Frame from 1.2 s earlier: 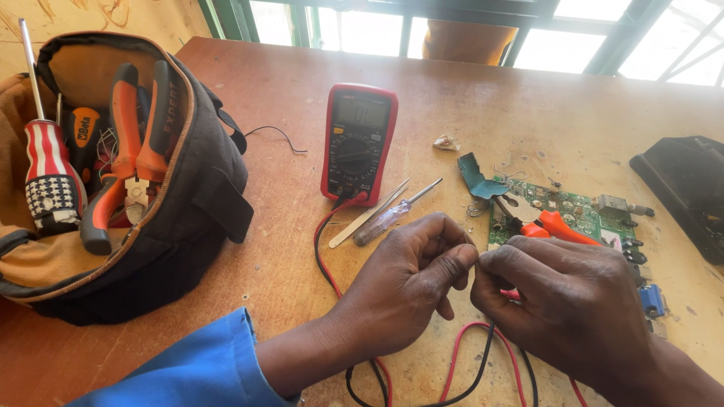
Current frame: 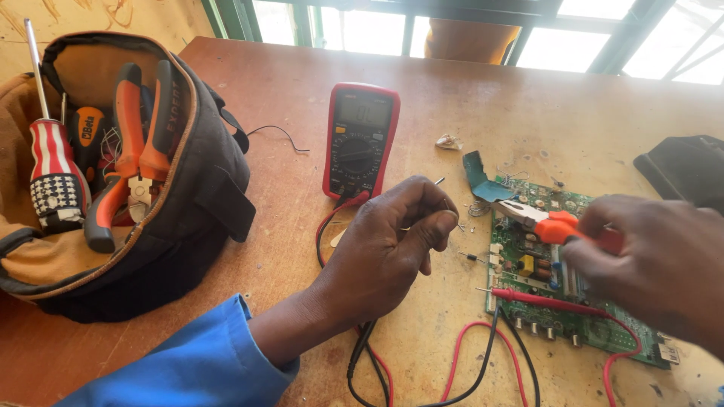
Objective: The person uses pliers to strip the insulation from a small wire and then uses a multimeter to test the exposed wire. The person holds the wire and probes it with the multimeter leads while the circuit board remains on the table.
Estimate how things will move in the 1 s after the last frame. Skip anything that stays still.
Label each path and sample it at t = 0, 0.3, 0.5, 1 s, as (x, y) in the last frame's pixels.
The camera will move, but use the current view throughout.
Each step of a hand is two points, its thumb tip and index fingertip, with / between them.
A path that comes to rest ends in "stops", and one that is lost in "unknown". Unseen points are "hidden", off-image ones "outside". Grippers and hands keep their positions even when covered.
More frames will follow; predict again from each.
orange-handled combination pliers: (560, 228) (565, 233) (547, 240) (540, 258)
right hand: (565, 242)/(579, 257) (566, 259)/(563, 302) (544, 260)/(512, 262) (537, 279)/(508, 272)

